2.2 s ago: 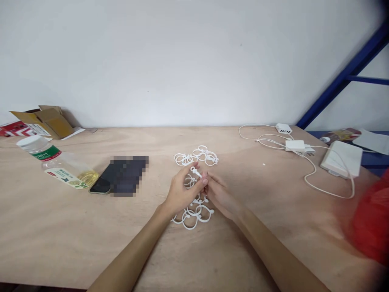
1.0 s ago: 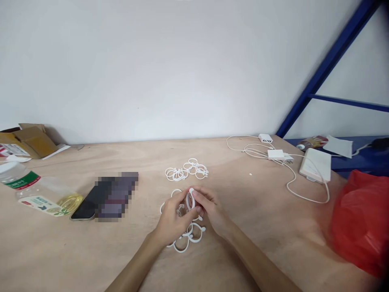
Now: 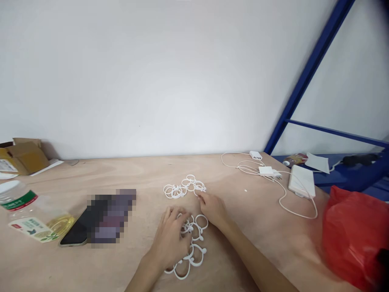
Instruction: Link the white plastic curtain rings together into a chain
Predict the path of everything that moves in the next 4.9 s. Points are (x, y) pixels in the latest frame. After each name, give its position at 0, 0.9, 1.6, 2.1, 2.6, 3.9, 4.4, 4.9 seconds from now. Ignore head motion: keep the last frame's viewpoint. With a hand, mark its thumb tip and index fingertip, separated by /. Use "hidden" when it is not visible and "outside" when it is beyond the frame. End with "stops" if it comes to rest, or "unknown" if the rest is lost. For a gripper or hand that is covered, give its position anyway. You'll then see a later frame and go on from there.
white plastic curtain ring: (199, 191) (194, 220) (195, 219) (195, 220) (191, 226) hidden hidden hidden
white plastic curtain ring: hidden hidden hidden hidden (196, 188) (195, 189) (189, 211) (193, 215)
left hand: (183, 233)/(194, 214) (192, 213)/(194, 213) (197, 223)/(197, 230) (199, 222)/(198, 229) (199, 224)/(194, 230) (185, 219)/(191, 211) (192, 215)/(188, 200) (195, 219)/(193, 207)
right hand: (201, 198)/(196, 194) (196, 210)/(194, 202) (194, 210)/(192, 218) (194, 211)/(193, 217) (191, 211)/(191, 219) (203, 192)/(198, 190) (194, 205)/(189, 206) (194, 206)/(190, 208)

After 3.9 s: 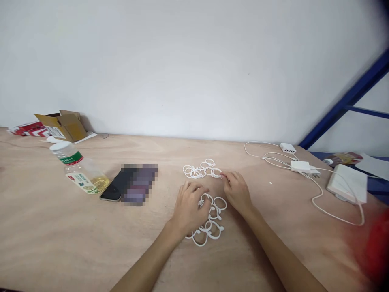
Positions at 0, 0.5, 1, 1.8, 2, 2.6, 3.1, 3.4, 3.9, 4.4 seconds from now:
white plastic curtain ring: (216, 173) (212, 191) (216, 196) hidden hidden hidden hidden hidden hidden hidden
white plastic curtain ring: hidden (219, 173) (219, 173) (219, 173) (217, 172) (216, 184) (220, 197) (221, 199) (209, 200) hidden
left hand: (205, 198)/(212, 192) (213, 196)/(210, 181) (216, 200)/(214, 188) (207, 207)/(214, 196) (208, 210)/(218, 204) (210, 197)/(211, 179) (219, 205)/(218, 190) (222, 204)/(224, 202) (208, 207)/(215, 192) (206, 197)/(210, 192)
right hand: (224, 176)/(219, 175) (217, 187)/(211, 186) (217, 187)/(213, 189) (225, 180)/(223, 175) (221, 180)/(222, 173) (222, 186)/(217, 185) (220, 190)/(215, 192) (220, 190)/(217, 195) (214, 183)/(211, 185) (202, 171)/(202, 174)

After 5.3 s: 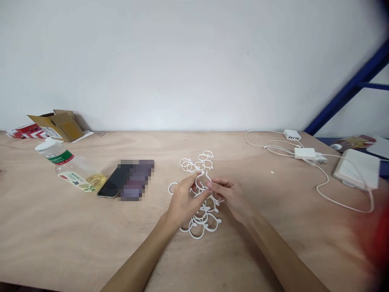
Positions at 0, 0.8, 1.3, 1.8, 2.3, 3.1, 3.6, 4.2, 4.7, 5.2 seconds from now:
white plastic curtain ring: (203, 182) (209, 194) (202, 192) hidden hidden hidden hidden hidden hidden hidden
white plastic curtain ring: (207, 164) (207, 164) (207, 164) (208, 167) (208, 181) (216, 190) (206, 190) hidden hidden hidden
white plastic curtain ring: hidden hidden hidden hidden (193, 168) (193, 168) (193, 168) (193, 168) (203, 182) (211, 193)
white plastic curtain ring: hidden hidden (199, 166) (201, 166) (207, 175) stops
left hand: (208, 188)/(202, 173) (213, 200)/(216, 194) (205, 198)/(205, 184) (205, 189)/(203, 177) (207, 186)/(206, 174) (216, 194)/(210, 184) (201, 185)/(206, 196) (199, 191)/(201, 193) (201, 184)/(208, 179) (213, 186)/(212, 199)
right hand: (207, 182)/(206, 185) (211, 180)/(211, 187) (213, 169)/(214, 168) (217, 169)/(215, 169) (216, 181)/(214, 182) (214, 180)/(212, 181) (210, 179)/(212, 189) (198, 170)/(197, 169) (207, 178)/(208, 180) (215, 182)/(209, 182)

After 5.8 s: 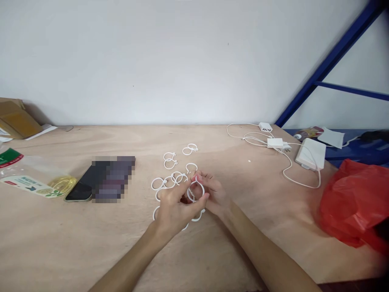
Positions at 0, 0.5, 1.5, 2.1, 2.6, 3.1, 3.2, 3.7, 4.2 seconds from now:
white plastic curtain ring: (196, 191) (185, 185) hidden hidden hidden hidden hidden hidden hidden
white plastic curtain ring: (170, 164) (170, 164) (181, 170) (195, 180) (202, 188) hidden hidden hidden hidden
white plastic curtain ring: (168, 157) (168, 157) (168, 157) (168, 157) (168, 157) (168, 157) (169, 156) (174, 165) (192, 175)
left hand: (204, 192)/(199, 182) (190, 181)/(185, 173) (177, 167)/(178, 168) (192, 175)/(192, 176) (198, 182)/(196, 188) (181, 188)/(188, 188) (181, 190)/(188, 191) (171, 163)/(172, 169) (192, 174)/(193, 185)
right hand: (196, 175)/(197, 180) (192, 175)/(190, 179) (198, 167)/(193, 164) (200, 170)/(194, 171) (200, 173)/(197, 180) (184, 159)/(178, 156) (179, 159)/(172, 155) (180, 168)/(175, 171) (199, 163)/(192, 163)

